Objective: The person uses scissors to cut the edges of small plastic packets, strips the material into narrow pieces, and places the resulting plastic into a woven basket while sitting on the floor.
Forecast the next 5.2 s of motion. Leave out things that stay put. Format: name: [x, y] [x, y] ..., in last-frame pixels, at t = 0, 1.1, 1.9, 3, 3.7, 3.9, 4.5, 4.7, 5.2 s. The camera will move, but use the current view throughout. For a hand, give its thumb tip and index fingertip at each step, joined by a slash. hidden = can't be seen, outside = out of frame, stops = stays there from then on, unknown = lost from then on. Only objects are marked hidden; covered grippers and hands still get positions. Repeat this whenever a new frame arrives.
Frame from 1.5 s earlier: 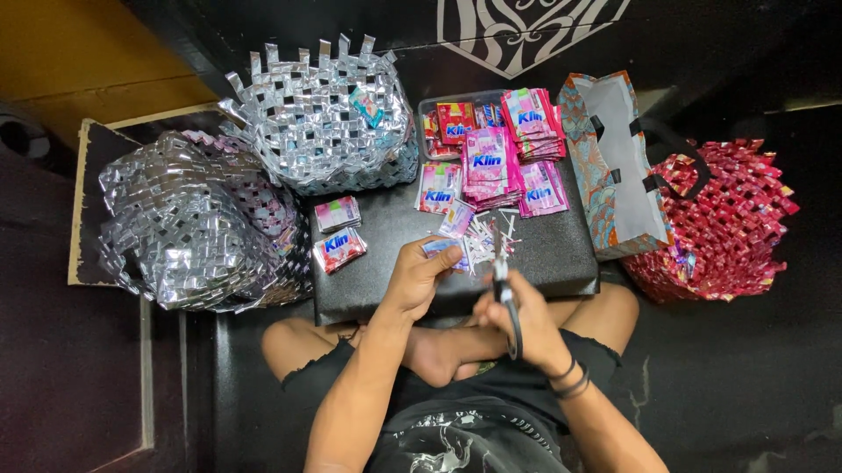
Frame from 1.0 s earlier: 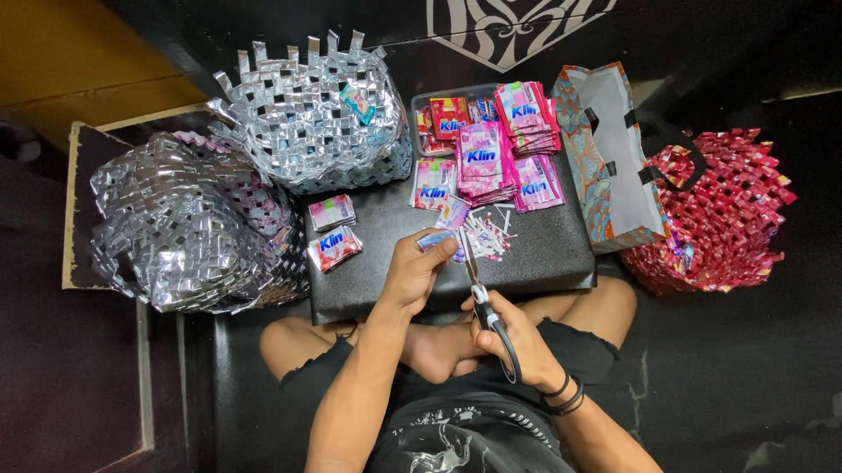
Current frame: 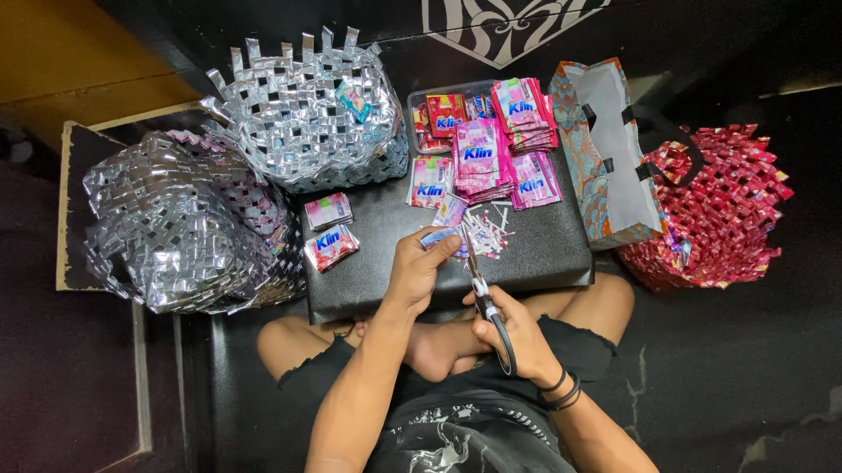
black and white scissors: [480, 288] [522, 269] [474, 230] [396, 217] [330, 214] [315, 217] [324, 219] [383, 236] [521, 236]
red and blue Klin half packet: [442, 240] [464, 240] [424, 252] [368, 254] [318, 247] [316, 247] [318, 248] [334, 245] [334, 245]
left hand: [463, 238]/[459, 240] [480, 236]/[473, 245] [409, 259]/[408, 250] [347, 279]/[338, 273] [316, 259]/[310, 257] [313, 255]/[306, 255] [306, 254]/[299, 257] [318, 251]/[318, 247] [450, 216]/[438, 200]
right hand: [471, 326]/[467, 305] [502, 292]/[502, 280] [443, 250]/[461, 226] [374, 249]/[387, 220] [330, 240]/[335, 209] [339, 242]/[325, 210] [347, 246]/[334, 214] [391, 258]/[388, 228] [506, 258]/[528, 236]

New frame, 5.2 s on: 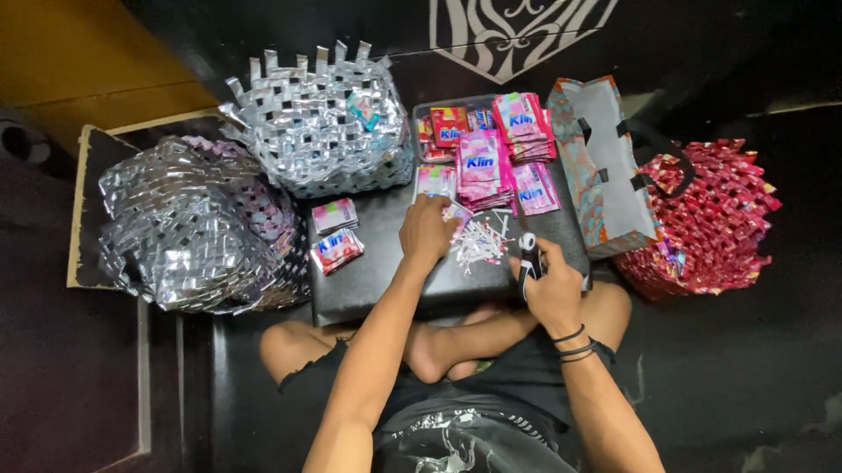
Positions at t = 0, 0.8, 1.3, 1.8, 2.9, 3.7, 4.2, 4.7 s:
black and white scissors: [528, 243] [527, 238] [516, 220] [515, 211] [521, 208] [521, 203] [487, 279] [484, 276]
pink half packet with green patch: [458, 214] [467, 221] [472, 253] [457, 251] [454, 249] [453, 244] [443, 236] [447, 238]
left hand: [458, 223]/[447, 206] [466, 221]/[462, 217] [482, 259]/[443, 217] [472, 259]/[459, 249] [476, 251]/[466, 236] [477, 251]/[462, 231] [466, 239]/[449, 219] [469, 240]/[452, 222]
right hand: [513, 264]/[535, 243] [510, 262]/[531, 243] [487, 259]/[497, 226] [484, 250]/[498, 219] [482, 246]/[499, 215] [486, 236]/[502, 211] [475, 318]/[475, 292] [472, 313]/[472, 293]

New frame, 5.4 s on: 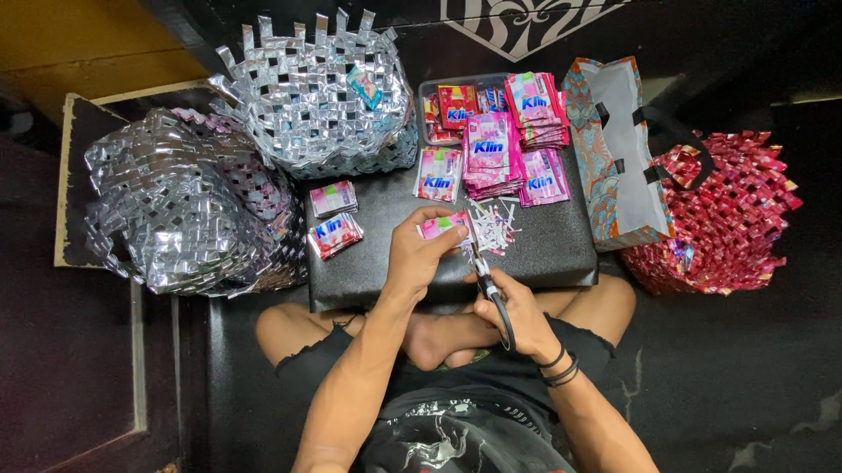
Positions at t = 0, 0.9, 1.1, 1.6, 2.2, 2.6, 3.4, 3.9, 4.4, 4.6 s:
black and white scissors: [482, 268] [511, 268] [521, 238] [483, 214] [509, 191] [504, 198] [484, 283] stops
pink half packet with green patch: [443, 227] [463, 227] [454, 226] [450, 221] [447, 229] [446, 234] [447, 232] [450, 231] stops
left hand: [467, 231]/[452, 215] [481, 228]/[476, 221] [472, 224]/[470, 215] [451, 218]/[450, 216] [462, 237]/[449, 221] [457, 229]/[453, 229] [455, 225]/[458, 229] [460, 226]/[462, 230] stops
right hand: [472, 306]/[469, 282] [496, 295]/[494, 281] [487, 268]/[503, 242] [450, 246]/[469, 217] [473, 226]/[487, 200] [470, 234]/[485, 206] [469, 321]/[466, 293] [473, 312]/[467, 290] stops

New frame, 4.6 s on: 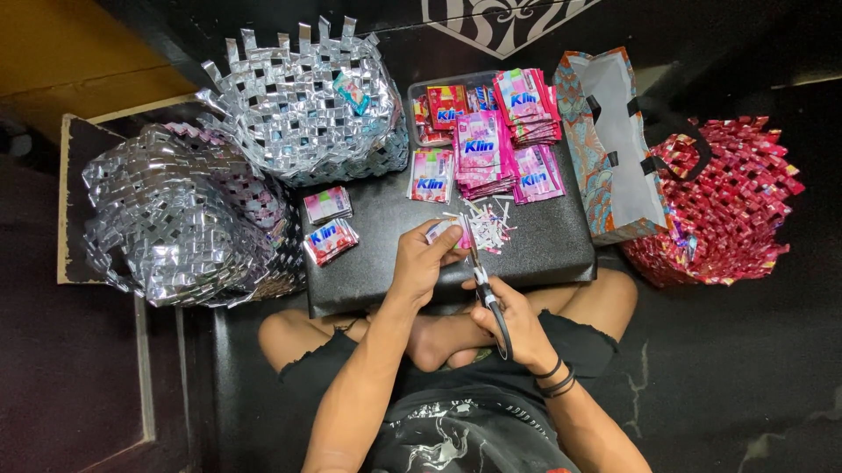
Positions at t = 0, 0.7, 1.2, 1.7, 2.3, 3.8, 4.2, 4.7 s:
black and white scissors: [480, 276] [485, 277] [511, 250] [504, 221] [447, 215] [459, 197] [488, 198] [535, 208]
pink half packet with green patch: [449, 234] [453, 236] [453, 239] [441, 248] [400, 241] [327, 208] stops
left hand: [459, 228]/[460, 229] [462, 231]/[464, 230] [461, 233]/[463, 233] [459, 246]/[457, 240] [398, 249]/[395, 242] [321, 212]/[325, 222] [373, 214]/[359, 225] [449, 207]/[438, 182]
right hand: [470, 310]/[466, 290] [473, 310]/[469, 291] [485, 278]/[492, 260] [463, 255]/[481, 225] [415, 251]/[428, 222] [429, 227]/[442, 206] [459, 225]/[471, 204] [505, 232]/[517, 212]

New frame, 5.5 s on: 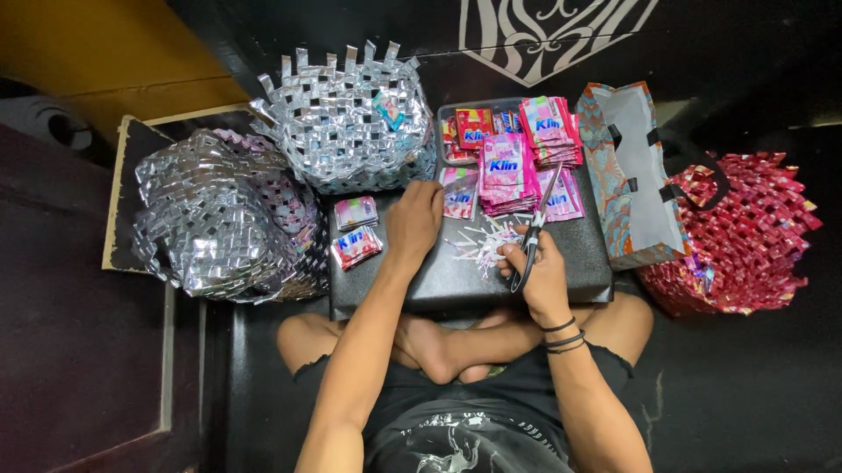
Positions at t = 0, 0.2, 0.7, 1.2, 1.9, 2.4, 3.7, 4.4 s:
black and white scissors: [538, 221] [534, 212] [531, 218] [535, 219] [500, 279] [500, 279] [504, 276] [505, 274]
whole pink and white Klin packet: [458, 192] [462, 205] [470, 238] [461, 226] [455, 219] [457, 220] [464, 223] [468, 226]
left hand: [438, 192]/[439, 191] [437, 210]/[444, 214] [475, 248]/[464, 235] [481, 239]/[471, 242] [483, 234]/[467, 234] [483, 235]/[467, 234] [494, 240]/[478, 237] [497, 241]/[482, 240]
right hand: [508, 246]/[519, 230] [505, 235]/[515, 219] [491, 247]/[510, 223] [501, 246]/[516, 222] [479, 326]/[478, 283] [478, 321]/[478, 284] [482, 315]/[484, 283] [484, 312]/[487, 283]

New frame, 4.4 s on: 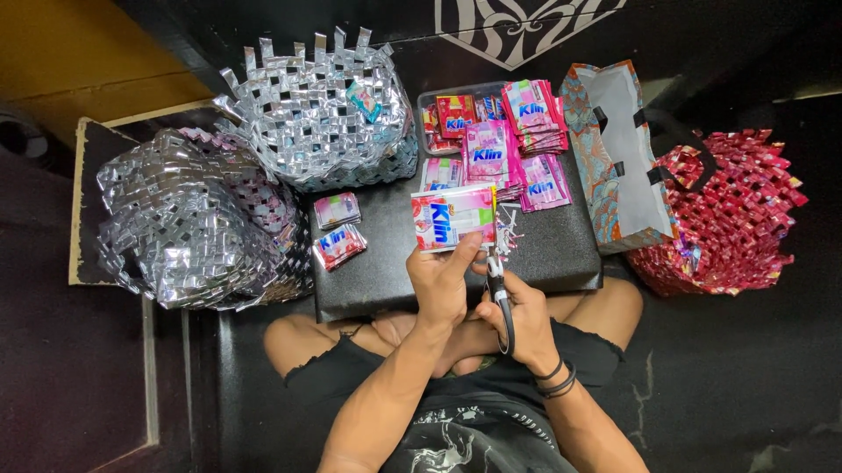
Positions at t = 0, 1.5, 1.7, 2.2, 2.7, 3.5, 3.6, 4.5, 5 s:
black and white scissors: [495, 265] [502, 263] [522, 254] [541, 225] [534, 212] [543, 209] stops
whole pink and white Klin packet: [454, 218] [467, 228] [462, 229] [476, 241] [468, 238] [448, 220] [450, 221] [479, 241] [479, 226]
left hand: [485, 233]/[470, 232] [490, 242]/[478, 245] [482, 241]/[469, 243] [463, 248]/[462, 247] [455, 246]/[453, 244] [429, 227]/[430, 222] [429, 228]/[431, 223] [458, 255]/[467, 245] [465, 249]/[465, 230]
right hand: [474, 305]/[477, 276] [482, 293]/[485, 275] [499, 281]/[502, 261] [501, 263]/[516, 234] [497, 247]/[514, 218] [547, 242]/[563, 220] [543, 246]/[561, 220] [498, 250]/[490, 242] [496, 249]/[489, 242]

